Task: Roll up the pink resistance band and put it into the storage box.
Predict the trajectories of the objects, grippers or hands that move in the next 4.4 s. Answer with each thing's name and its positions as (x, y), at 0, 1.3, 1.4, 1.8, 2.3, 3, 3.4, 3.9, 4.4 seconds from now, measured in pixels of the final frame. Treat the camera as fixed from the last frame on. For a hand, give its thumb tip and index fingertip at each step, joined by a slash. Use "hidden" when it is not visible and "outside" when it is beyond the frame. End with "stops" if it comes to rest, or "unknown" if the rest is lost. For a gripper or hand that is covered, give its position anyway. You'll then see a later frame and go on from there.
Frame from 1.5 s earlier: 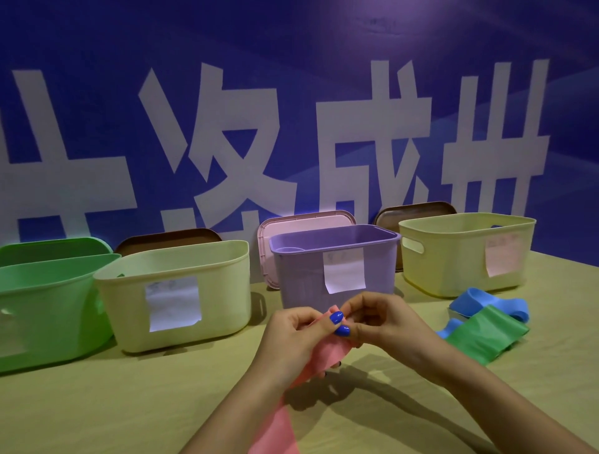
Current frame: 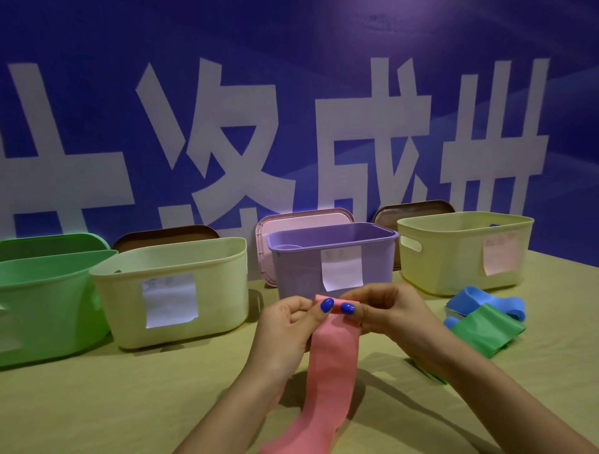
pink resistance band: (331, 379) (354, 377) (352, 378) (357, 381) (363, 374) (360, 382) (341, 394) (338, 391) (349, 390)
left hand: (333, 298)/(331, 312) (329, 296)/(343, 302) (326, 292)/(344, 301) (323, 292)/(343, 317) (321, 292)/(338, 306) (342, 315)/(340, 326) (346, 328)/(337, 315) (356, 330)/(338, 303) (347, 335)/(338, 308)
right hand: (340, 307)/(333, 304) (349, 291)/(343, 303) (348, 289)/(347, 312) (344, 286)/(348, 324) (345, 285)/(352, 327) (341, 301)/(335, 316) (350, 334)/(339, 335) (351, 334)/(341, 333) (348, 333)/(349, 328)

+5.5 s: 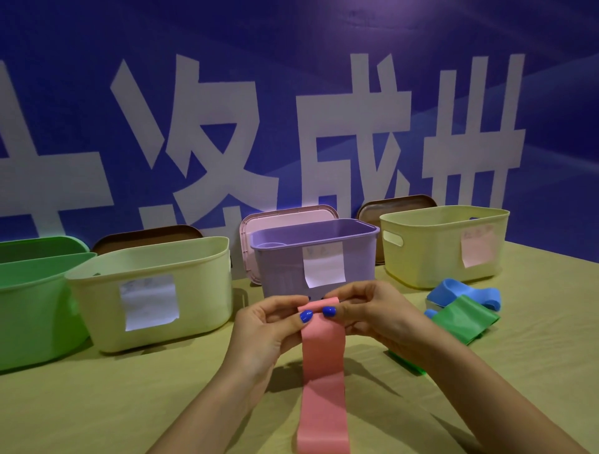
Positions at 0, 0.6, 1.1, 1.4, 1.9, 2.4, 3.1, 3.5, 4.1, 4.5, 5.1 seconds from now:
pink resistance band: (324, 374) (329, 372) (326, 370) (327, 373) (327, 373) (331, 370) (327, 369) (329, 369) (333, 366) (334, 363) (337, 360)
left hand: (311, 317)/(311, 301) (310, 315)/(308, 297) (302, 305)/(309, 290) (304, 307)/(309, 293) (301, 296)/(310, 290) (302, 302)/(307, 284) (300, 305)/(304, 292) (304, 310)/(309, 302) (306, 323)/(307, 300) (303, 299)/(313, 298) (306, 310)/(308, 301)
right hand: (322, 313)/(321, 302) (323, 299)/(319, 289) (336, 272)/(318, 272) (326, 283)/(318, 292) (327, 290)/(323, 280) (334, 294)/(324, 281) (325, 296)/(317, 295) (327, 300)/(322, 286) (327, 299)/(321, 295) (329, 303)/(321, 290) (331, 304)/(324, 289)

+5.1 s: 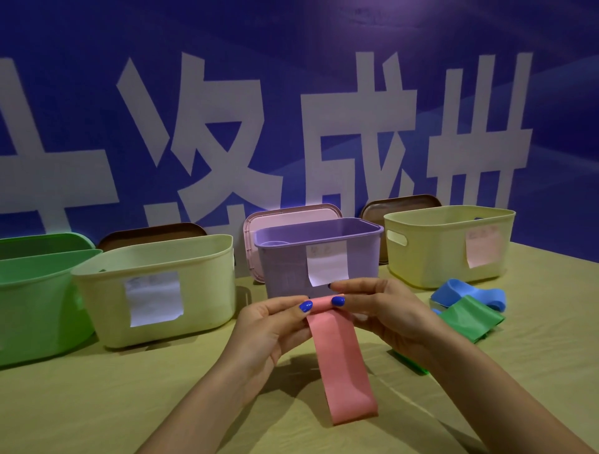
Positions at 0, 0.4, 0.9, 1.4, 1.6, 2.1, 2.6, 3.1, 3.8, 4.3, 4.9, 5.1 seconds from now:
pink resistance band: (341, 359) (332, 355) (332, 344) (308, 347) (311, 349) (326, 342) (322, 341) (331, 336) (321, 330) (311, 308) (316, 302) (316, 304)
left hand: (310, 308)/(311, 300) (310, 313)/(309, 303) (314, 304)/(312, 304) (316, 315)/(309, 297) (318, 315)/(314, 296) (314, 301)/(314, 298) (309, 297)/(316, 306) (316, 311)/(317, 302) (324, 315)/(314, 294) (304, 315)/(287, 294) (309, 301)/(291, 277) (311, 300)/(296, 278)
right hand: (335, 302)/(327, 288) (328, 312)/(319, 295) (332, 307)/(326, 298) (315, 316)/(306, 313) (315, 316)/(307, 313) (322, 304)/(314, 304) (325, 299)/(315, 313) (327, 305)/(320, 301) (324, 305)/(315, 303) (330, 306)/(321, 299) (327, 300)/(321, 298) (323, 309)/(323, 300)

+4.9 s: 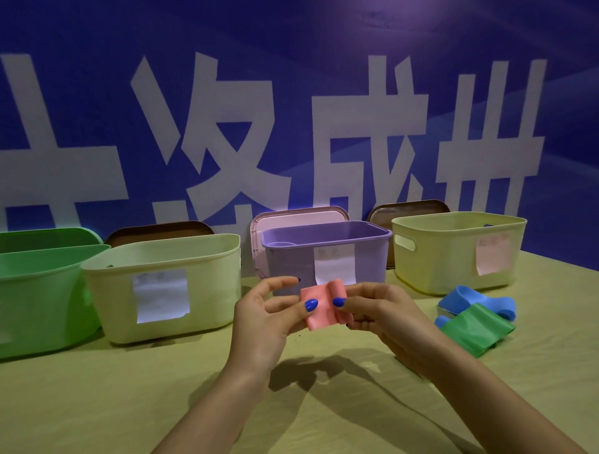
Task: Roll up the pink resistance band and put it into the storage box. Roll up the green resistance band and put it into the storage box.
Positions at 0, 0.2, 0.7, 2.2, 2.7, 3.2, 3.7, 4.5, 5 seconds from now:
pink resistance band: (325, 304) (325, 306) (330, 313) (334, 304) (337, 307) (318, 316) (333, 322) hidden hidden
left hand: (318, 303)/(300, 278) (320, 303)/(305, 280) (326, 312)/(314, 291) (334, 323)/(298, 270) (336, 326)/(315, 276) (318, 332)/(305, 291) (328, 339)/(326, 303) (291, 322)/(304, 316) (289, 324)/(296, 318)
right hand: (336, 303)/(329, 301) (332, 312)/(331, 303) (320, 335)/(321, 307) (320, 306)/(317, 299) (320, 314)/(317, 305) (327, 307)/(325, 300) (330, 317)/(332, 310) (439, 231)/(447, 213) (373, 344)/(376, 315)

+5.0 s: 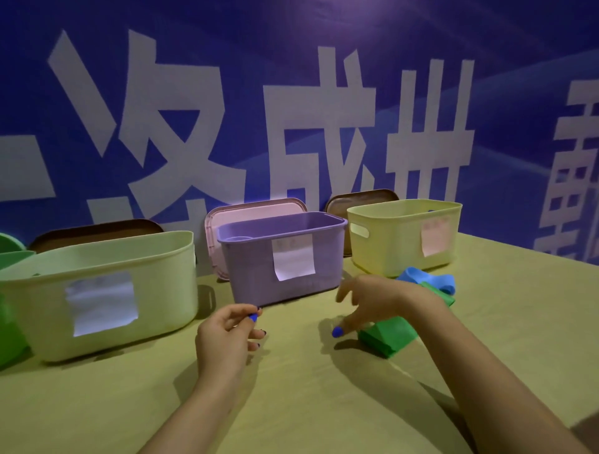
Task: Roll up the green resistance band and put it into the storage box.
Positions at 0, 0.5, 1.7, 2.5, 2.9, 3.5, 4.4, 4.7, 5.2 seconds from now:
green resistance band: (397, 330) (356, 296) (243, 334) (259, 365) (292, 364) (299, 370) stops
left hand: (249, 319)/(256, 312) (249, 297)/(260, 306) (206, 290)/(216, 289) (251, 297)/(249, 274) (293, 297)/(297, 280) (283, 292)/(288, 286) (279, 292)/(283, 296) (281, 296)/(285, 301) (278, 293)/(281, 304)
right hand: (333, 329)/(335, 301) (317, 277)/(322, 274) (301, 321)/(287, 297) (304, 298)/(306, 309) (299, 281)/(291, 279) (291, 278)/(293, 298) (288, 286)/(293, 301) (286, 292)/(277, 297) (276, 301)/(280, 308)

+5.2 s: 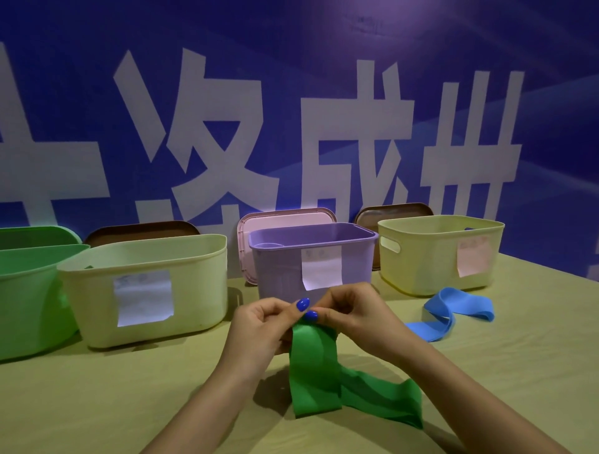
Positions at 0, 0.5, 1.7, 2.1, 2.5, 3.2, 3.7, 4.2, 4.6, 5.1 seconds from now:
left hand: (307, 304)/(308, 315) (303, 307)/(305, 320) (309, 313)/(311, 310) (308, 318)/(309, 311) (305, 313)/(304, 301) (303, 325)/(300, 301) (305, 323)/(309, 312) (300, 324)/(311, 310) (311, 326)/(312, 310) (306, 321)/(310, 299)
right hand: (304, 311)/(307, 319) (313, 309)/(308, 320) (319, 316)/(316, 316) (321, 319)/(312, 310) (317, 312)/(312, 310) (313, 315)/(303, 308) (319, 317)/(311, 312) (319, 319)/(315, 316) (322, 323)/(314, 316) (318, 324)/(314, 322)

